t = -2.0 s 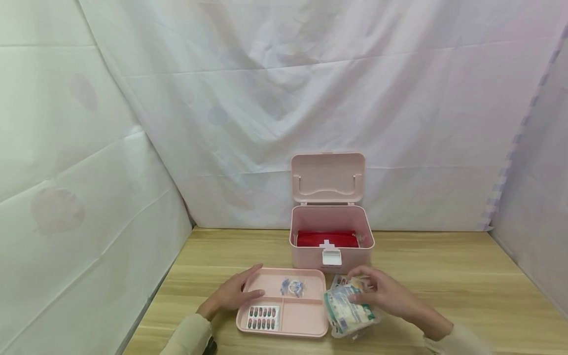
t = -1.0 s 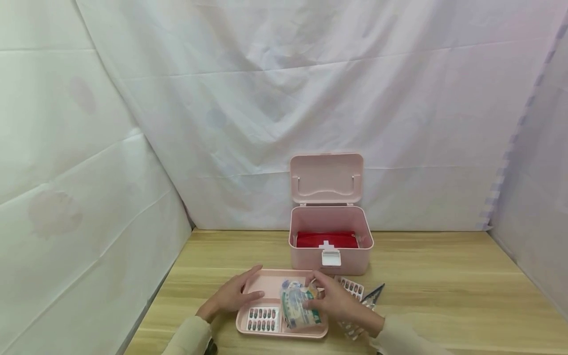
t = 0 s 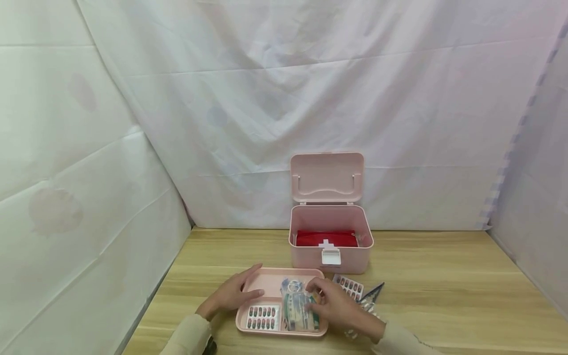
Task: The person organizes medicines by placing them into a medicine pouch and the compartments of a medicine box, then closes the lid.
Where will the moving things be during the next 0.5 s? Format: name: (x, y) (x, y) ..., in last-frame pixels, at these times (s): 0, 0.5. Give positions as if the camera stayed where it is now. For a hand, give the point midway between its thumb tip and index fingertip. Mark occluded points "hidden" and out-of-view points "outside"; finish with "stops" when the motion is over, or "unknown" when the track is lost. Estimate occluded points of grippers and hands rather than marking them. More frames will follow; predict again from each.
right hand: (306, 302) (314, 290)

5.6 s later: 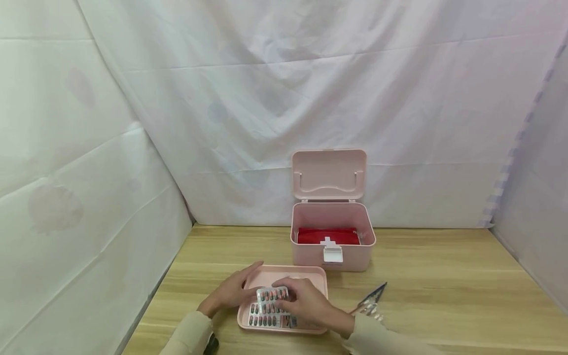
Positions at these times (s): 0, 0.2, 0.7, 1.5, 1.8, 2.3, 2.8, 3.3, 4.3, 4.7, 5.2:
capsule blister pack: (272, 300) (269, 303) (264, 308) (260, 313) (260, 314) stops
pack of cotton swabs: (371, 312) (371, 312) (371, 312) (371, 312) (371, 312) (371, 312) (371, 312) (371, 312) (362, 319) (362, 318) (358, 306)
right hand: (272, 299) (266, 302) (260, 306) (257, 313) (258, 313) (260, 311) (287, 309) (335, 296) (356, 309) (358, 311) (356, 306)

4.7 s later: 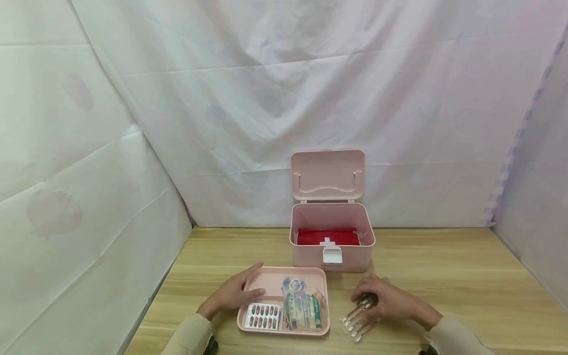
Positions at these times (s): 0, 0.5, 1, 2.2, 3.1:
pack of cotton swabs: (359, 319) (356, 307) (356, 304) (337, 296) (293, 279)
right hand: (358, 313) (356, 307) (356, 304) (338, 291) (295, 276)

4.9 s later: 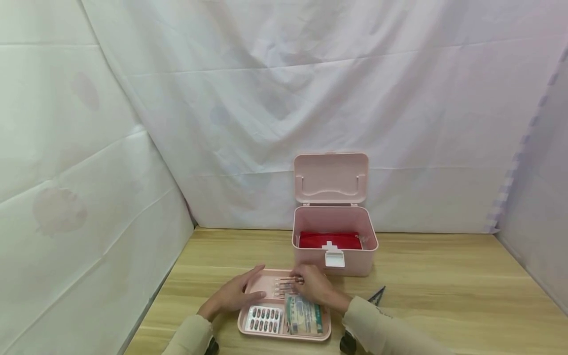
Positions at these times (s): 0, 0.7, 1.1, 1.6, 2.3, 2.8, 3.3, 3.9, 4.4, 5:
right hand: (290, 284) (295, 282) (301, 283) (317, 293) (361, 292) (371, 297) (373, 300) (375, 304) (376, 305) (374, 295)

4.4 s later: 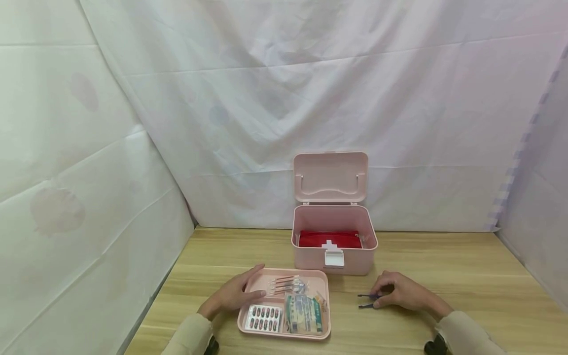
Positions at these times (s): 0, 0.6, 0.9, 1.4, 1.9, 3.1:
dark blue tweezers: (375, 298) (372, 290) (366, 289) (340, 287) (307, 281) (282, 282)
right hand: (375, 303) (373, 294) (367, 294) (340, 291) (306, 285) (279, 287)

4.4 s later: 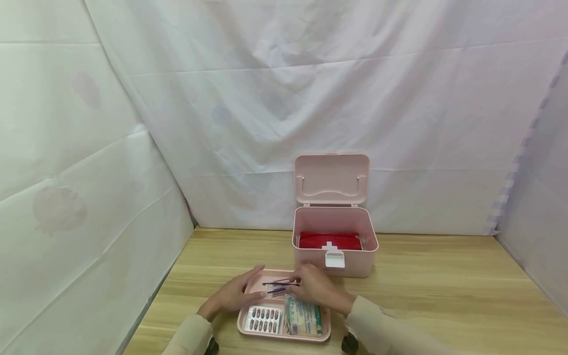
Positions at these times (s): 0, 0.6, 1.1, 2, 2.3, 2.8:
dark blue tweezers: (280, 286) (281, 287) (281, 287) (281, 287) (282, 286) (269, 281)
right hand: (286, 291) (318, 297) (325, 293) (320, 297) (318, 292) (322, 283)

